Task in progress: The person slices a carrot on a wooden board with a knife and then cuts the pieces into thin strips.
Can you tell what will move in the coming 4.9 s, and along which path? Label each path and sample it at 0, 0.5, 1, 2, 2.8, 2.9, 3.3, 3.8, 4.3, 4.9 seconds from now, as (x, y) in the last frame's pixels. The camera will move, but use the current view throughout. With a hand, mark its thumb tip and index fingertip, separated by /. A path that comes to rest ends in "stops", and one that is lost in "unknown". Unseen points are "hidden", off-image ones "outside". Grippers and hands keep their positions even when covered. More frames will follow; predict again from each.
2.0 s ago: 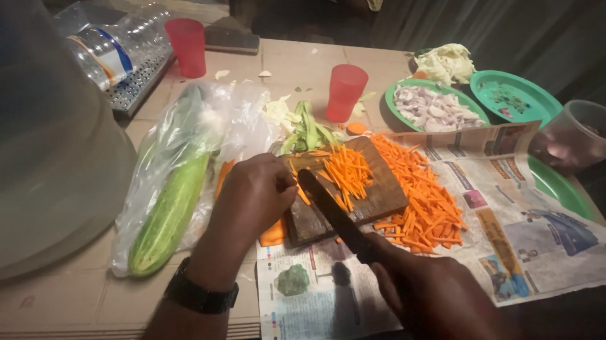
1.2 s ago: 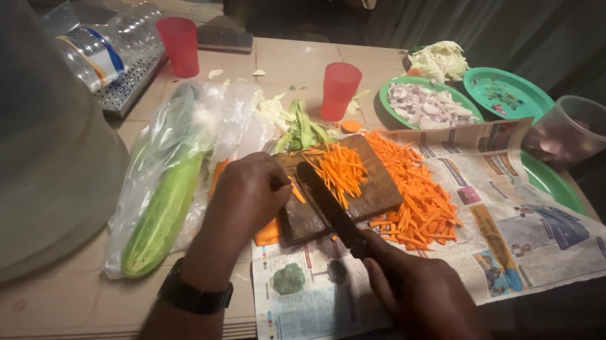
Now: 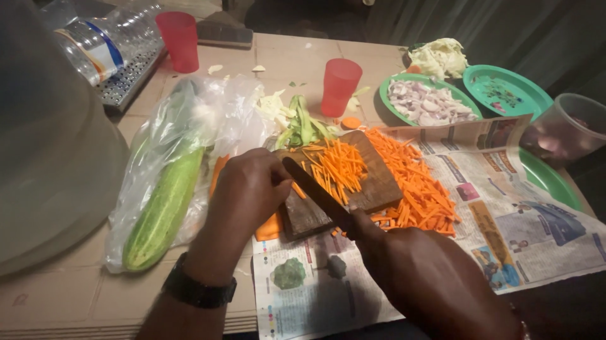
dark-bladed kitchen knife: (333, 210) (386, 216) (341, 211) (342, 210) (343, 215) (343, 215) (340, 214) (338, 216) (347, 210) (335, 216)
small thin carrot piece: (294, 187) (294, 186) (297, 188) (294, 184) (291, 178) (291, 178) (285, 178) (290, 177) stops
right hand: (374, 251)/(354, 216) (516, 264)/(472, 228) (379, 255)/(358, 216) (384, 251)/(354, 207) (375, 264)/(368, 231) (375, 266)/(367, 233) (370, 264)/(362, 227) (363, 265)/(358, 228) (382, 260)/(368, 213) (367, 266)/(352, 214)

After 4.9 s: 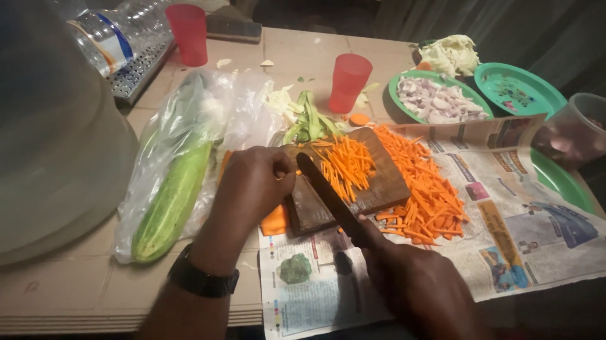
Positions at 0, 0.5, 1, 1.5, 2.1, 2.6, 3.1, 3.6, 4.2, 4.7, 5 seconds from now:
dark-bladed kitchen knife: (341, 212) (339, 214) (340, 210) (341, 211) (339, 215) (337, 213) (340, 212) (348, 209) (341, 212) (339, 213) (354, 203)
right hand: (373, 263)/(358, 211) (375, 267)/(361, 222) (376, 262)/(364, 216) (373, 256)/(362, 218) (373, 268)/(357, 219) (368, 267)/(356, 216) (377, 268)/(361, 212) (383, 265)/(360, 212) (372, 259)/(360, 211) (371, 263)/(358, 213) (385, 248)/(372, 210)

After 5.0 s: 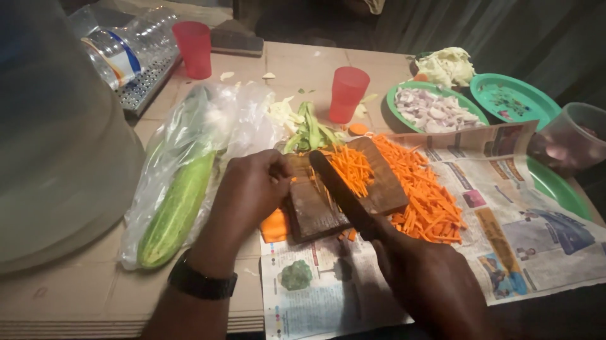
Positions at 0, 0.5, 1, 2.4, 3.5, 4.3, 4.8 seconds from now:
dark-bladed kitchen knife: (352, 208) (332, 217) (334, 214) (333, 216) (363, 207) stops
thick orange carrot slice: hidden hidden hidden hidden hidden (285, 167) (297, 173)
left hand: (285, 177)/(285, 171) (286, 175)/(286, 170) (287, 173)/(285, 167) (289, 173)/(287, 165) (264, 150)/(266, 141) (285, 167)/(282, 148) (296, 176)/(290, 159)
right hand: (383, 252)/(370, 215) (356, 262)/(348, 219) (372, 268)/(352, 212) (369, 264)/(353, 216) (387, 255)/(391, 217) (385, 254)/(387, 223) (386, 254)/(394, 217)

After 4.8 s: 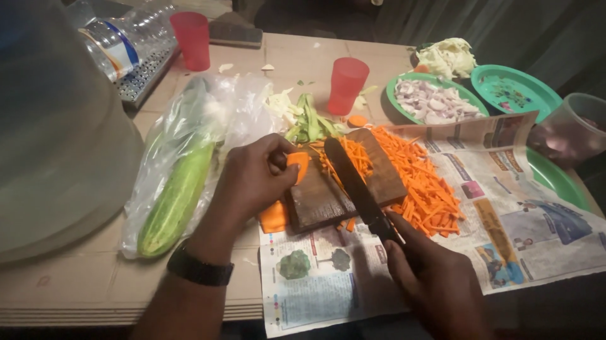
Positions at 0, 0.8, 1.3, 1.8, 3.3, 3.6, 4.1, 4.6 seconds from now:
dark-bladed kitchen knife: (365, 203) (378, 196) (371, 201) (363, 205) (323, 177) (330, 191) (379, 214) (384, 212)
thick orange carrot slice: (297, 166) (298, 162) (301, 159) (305, 156) (303, 156) (309, 153) stops
left hand: (296, 169)/(290, 152) (303, 174)/(296, 149) (309, 169)/(308, 153) (307, 166)/(296, 156) (301, 162)/(295, 158) (299, 158)/(293, 157) (272, 144)/(265, 142) (282, 153)/(271, 145)
right hand: (385, 247)/(393, 211) (385, 250)/(401, 220) (384, 258)/(386, 236) (374, 259)/(379, 240) (347, 225)/(342, 201) (351, 225)/(350, 208) (412, 276)/(411, 243) (413, 273)/(414, 247)

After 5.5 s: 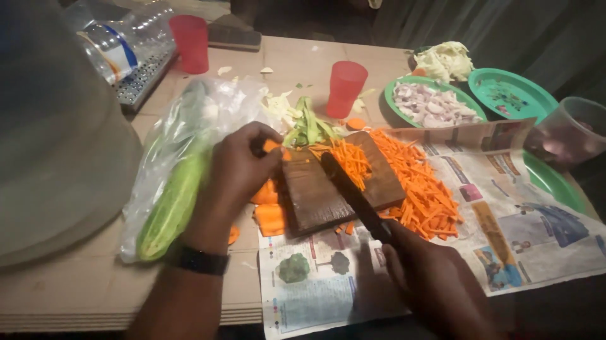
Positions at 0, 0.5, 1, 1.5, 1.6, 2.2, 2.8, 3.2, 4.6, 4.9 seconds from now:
dark-bladed kitchen knife: (363, 208) (348, 210) (345, 211) (345, 212) (347, 212) (347, 211) (348, 211) (349, 211) (367, 202) (366, 202)
thick orange carrot slice: (277, 150) (291, 170) (291, 170) (287, 178) (287, 177) (293, 170) (292, 165) (286, 172) (301, 174) (295, 170)
left hand: (281, 153)/(276, 140) (291, 173)/(285, 163) (286, 166)/(287, 156) (285, 165)/(284, 166) (284, 166)/(284, 163) (292, 189)/(288, 165) (288, 179)/(282, 168) (288, 177)/(273, 184) (291, 174)/(296, 161) (296, 179)/(287, 154)
right hand: (383, 254)/(385, 226) (370, 258)/(376, 225) (368, 260)/(373, 227) (370, 262)/(371, 230) (371, 262)/(372, 231) (368, 259)/(371, 226) (374, 265)/(377, 236) (370, 260)/(377, 229) (392, 255)/(391, 229) (391, 256)/(392, 229)

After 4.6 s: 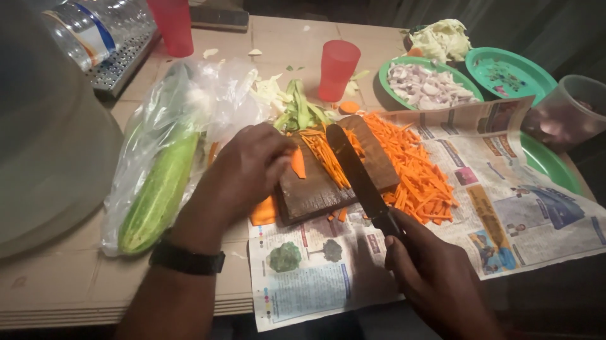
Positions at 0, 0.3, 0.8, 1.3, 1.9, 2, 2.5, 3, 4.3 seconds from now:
dark-bladed kitchen knife: (365, 191) (364, 191) (361, 195) (355, 198) (359, 200) (358, 200) (358, 200) (341, 199) (329, 187)
thick orange carrot slice: (297, 161) (291, 158) (282, 150) (285, 149) (295, 154) (295, 154) (293, 169) stops
left hand: (287, 162)/(292, 148) (293, 167)/(283, 141) (283, 158)/(280, 136) (290, 158)/(286, 137) (281, 153)/(274, 148) (282, 154)/(275, 149) (274, 156)/(284, 158) (297, 172)/(285, 158) (296, 173)/(281, 166)
right hand: (391, 244)/(390, 218) (390, 245)/(391, 217) (388, 248)/(389, 220) (379, 250)/(385, 223) (380, 249)/(385, 218) (381, 249)/(384, 219) (383, 250)/(386, 223) (365, 249)/(368, 214) (354, 229)/(350, 189)

